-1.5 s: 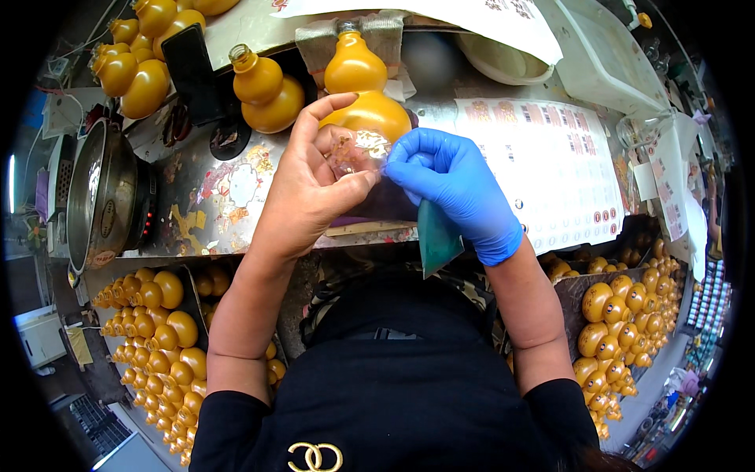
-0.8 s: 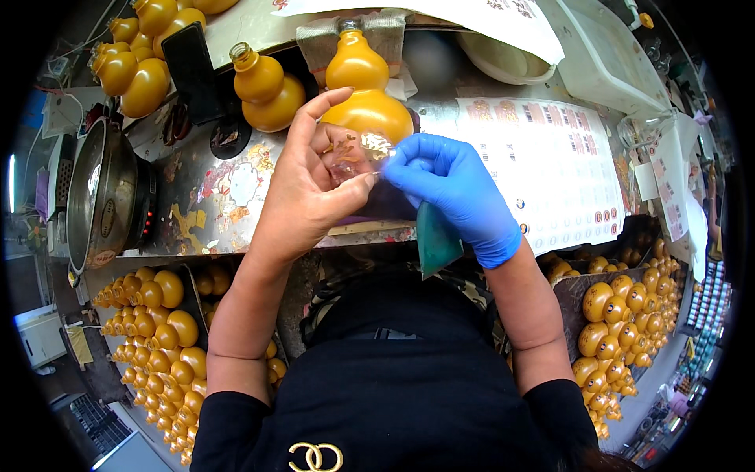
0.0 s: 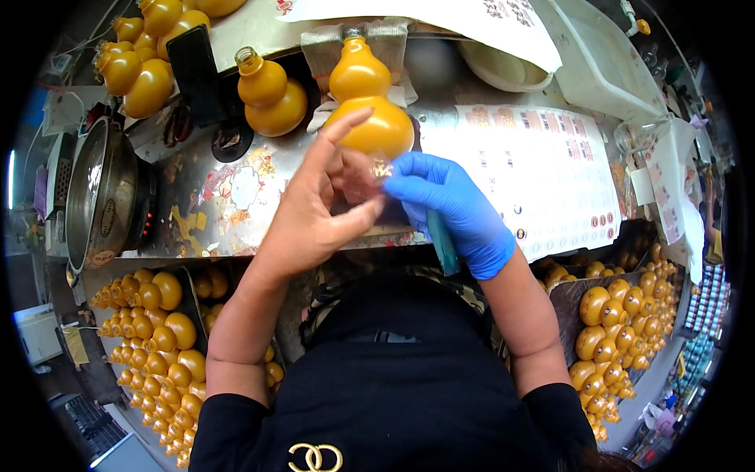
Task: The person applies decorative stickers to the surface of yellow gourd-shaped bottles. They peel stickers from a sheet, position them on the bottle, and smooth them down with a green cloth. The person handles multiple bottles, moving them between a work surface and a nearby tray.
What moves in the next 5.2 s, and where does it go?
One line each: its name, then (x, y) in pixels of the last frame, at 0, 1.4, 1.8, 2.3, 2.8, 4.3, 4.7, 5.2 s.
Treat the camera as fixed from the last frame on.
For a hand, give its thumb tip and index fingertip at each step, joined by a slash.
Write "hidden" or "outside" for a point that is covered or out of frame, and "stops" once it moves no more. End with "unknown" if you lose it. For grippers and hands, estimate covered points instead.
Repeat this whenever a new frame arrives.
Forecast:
green scraper: (442, 242) (438, 205) (443, 201) (438, 201) (443, 207) (437, 202) (439, 169) (398, 167)
clear decal with gold characters: (366, 173) (368, 140) (373, 140) (369, 132) stops
left hand: (380, 207)/(364, 116) (353, 148)/(338, 109) (350, 135)/(340, 109) (350, 151)/(334, 108) (342, 149)/(335, 108) (346, 152)/(337, 108) (329, 144)/(329, 108) (355, 149)/(335, 106)
right hand: (395, 177)/(392, 185) (395, 137)/(391, 121) (406, 129)/(392, 130) (396, 144)/(393, 115) (397, 153)/(392, 112) (401, 139)/(393, 114) (447, 157)/(443, 139) (389, 170)/(406, 144)

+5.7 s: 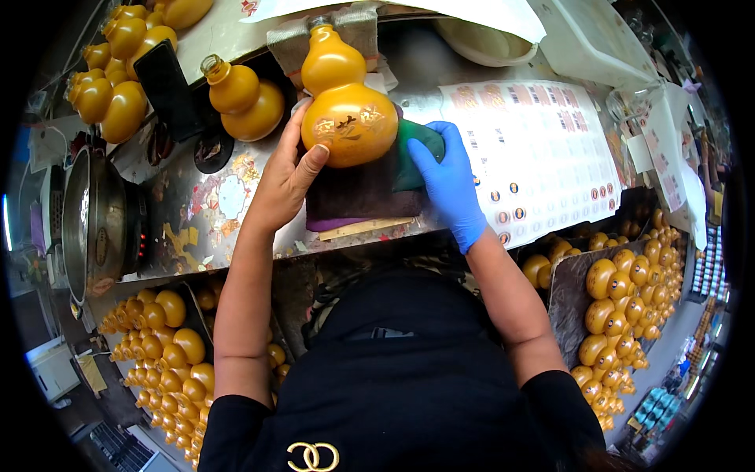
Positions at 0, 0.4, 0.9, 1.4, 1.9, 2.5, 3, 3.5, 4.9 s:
green scraper: (416, 153) (373, 174) (444, 162) (424, 161) (419, 150) (429, 170) (427, 183) (427, 178) (422, 171)
left hand: (327, 145)/(311, 104) (316, 132)/(319, 101) (334, 124)/(318, 91) (316, 121)/(319, 101) (344, 106)/(319, 86) (316, 131)/(313, 104) (378, 114)/(316, 49) (371, 102)/(312, 45) (295, 118)/(320, 105)
right hand: (414, 145)/(431, 126) (377, 194)/(364, 159) (423, 99)/(409, 121) (378, 107)/(373, 119) (381, 92)/(378, 111) (391, 124)/(372, 106) (383, 147)/(368, 111) (383, 134)/(368, 115) (389, 108)/(378, 117)

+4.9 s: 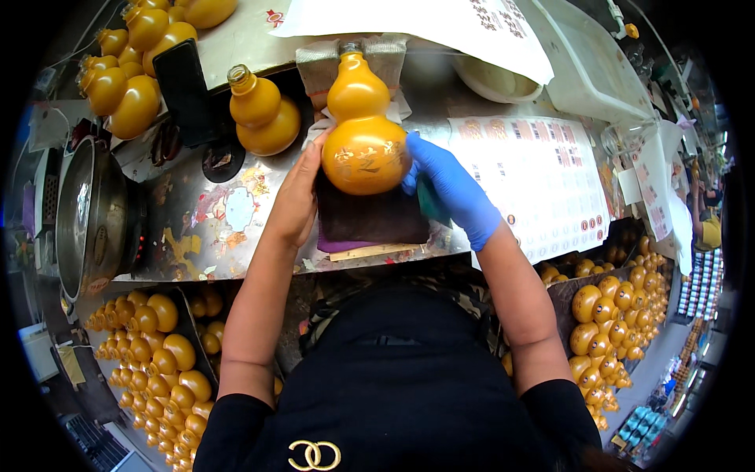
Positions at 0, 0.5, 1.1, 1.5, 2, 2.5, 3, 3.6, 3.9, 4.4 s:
green scraper: (429, 201) (428, 195) (431, 202) (427, 188) (389, 173) (424, 162) (421, 173) (421, 189) (360, 200) (340, 224)
left hand: (317, 141)/(336, 128) (327, 136)/(345, 127) (329, 156)/(333, 127) (332, 134)/(348, 122) (337, 146)/(335, 114) (328, 147)/(335, 124) (321, 144)/(331, 126) (315, 137)/(338, 123) (327, 136)/(348, 123) (320, 134)/(345, 117)
right hand: (405, 139)/(389, 145) (403, 134)/(381, 139) (406, 144)/(389, 144) (395, 129)/(374, 145) (377, 184)/(392, 152) (424, 152)/(429, 138) (411, 177)/(435, 150) (409, 194)/(419, 169) (366, 218)/(344, 201) (347, 229)/(331, 210)

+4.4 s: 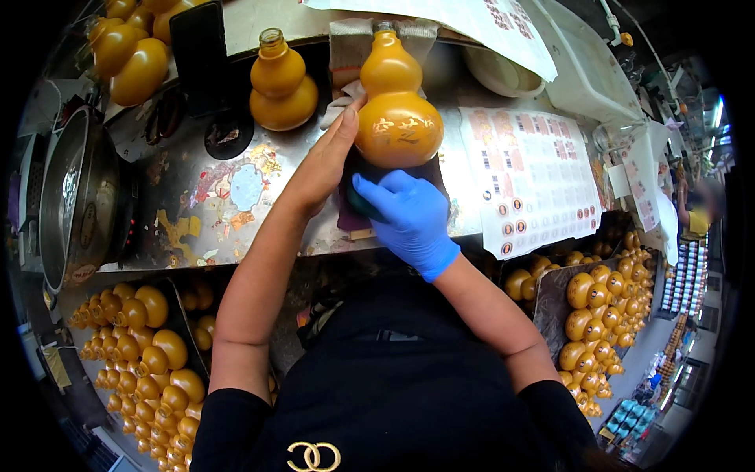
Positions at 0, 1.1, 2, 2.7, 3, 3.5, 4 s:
yellow gourd-shaped bottle: (395, 98) (392, 104) (386, 102) (378, 103) (386, 101) (387, 103) (380, 102)
green scraper: (363, 202) (440, 128) (442, 136) (444, 114) (452, 138) (423, 162) (438, 206)
clear decal with gold characters: (401, 129) (397, 140) (388, 137) (382, 133) (388, 129) stops
left hand: (351, 108)/(368, 97) (377, 111)/(367, 97) (380, 130)/(354, 94) (345, 117)/(352, 103) (395, 183)/(340, 82) (385, 169)/(370, 89) (373, 168)/(358, 98)
right hand: (369, 208)/(356, 186) (439, 131)/(448, 97) (435, 140)/(453, 116) (445, 110)/(449, 91) (455, 135)/(464, 116) (429, 181)/(436, 164) (444, 220)/(445, 200)

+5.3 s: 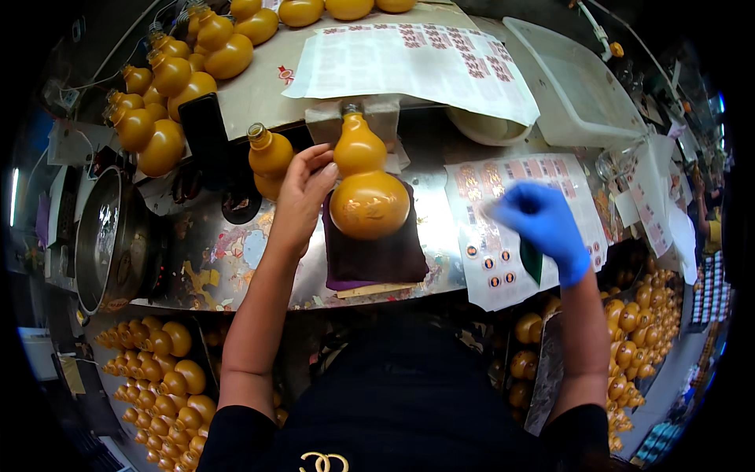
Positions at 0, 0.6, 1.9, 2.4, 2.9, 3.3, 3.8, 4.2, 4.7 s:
green scraper: (531, 260) (425, 123) (421, 209) (421, 208) (420, 206) (421, 206) (426, 194) (423, 203) (420, 214)
small round emblem sticker: (490, 210) hidden (361, 156) (361, 154) (360, 155) (361, 156) (365, 150) (369, 146) (373, 141)
left hand: (331, 167)/(328, 148) (349, 148)/(344, 134) (352, 151)/(356, 145) (350, 144)/(357, 143) (347, 143)/(359, 142) (353, 141)/(363, 142) (365, 159)/(362, 141) (353, 154)/(359, 142) (351, 131)/(350, 143)
right hand: (490, 217)/(502, 219) (362, 145)/(362, 133) (366, 150)/(374, 157) (368, 145)/(373, 158) (369, 146)/(371, 160) (368, 149)/(372, 161) (354, 146)/(375, 166) (373, 130)/(374, 164) (395, 133)/(374, 143)

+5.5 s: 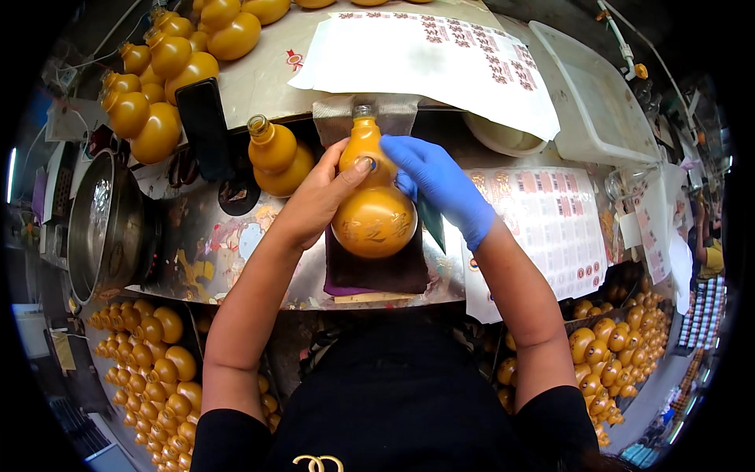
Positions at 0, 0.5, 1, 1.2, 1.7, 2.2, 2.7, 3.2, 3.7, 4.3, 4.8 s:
green scraper: (432, 222) (428, 217) (429, 220) (429, 223) (426, 222) (426, 224) (427, 222) (427, 222) (448, 201) (419, 203) (423, 172)
left hand: (366, 159)/(364, 143) (357, 151)/(366, 145) (362, 152)/(365, 142) (361, 152)/(364, 143) (357, 147)/(366, 143) (357, 147)/(366, 143) (362, 159)/(366, 143) (361, 143)/(370, 144) (377, 163)/(371, 140) (373, 165)/(374, 139) (367, 154)/(373, 137)
right hand: (383, 145)/(375, 157) (374, 147)/(375, 158) (382, 149)/(374, 157) (382, 150)/(374, 157) (382, 145)/(375, 158) (377, 151)/(375, 158) (377, 151)/(377, 160) (380, 147)/(378, 163) (429, 138)/(422, 176) (372, 149)/(397, 165) (429, 123)/(412, 142)

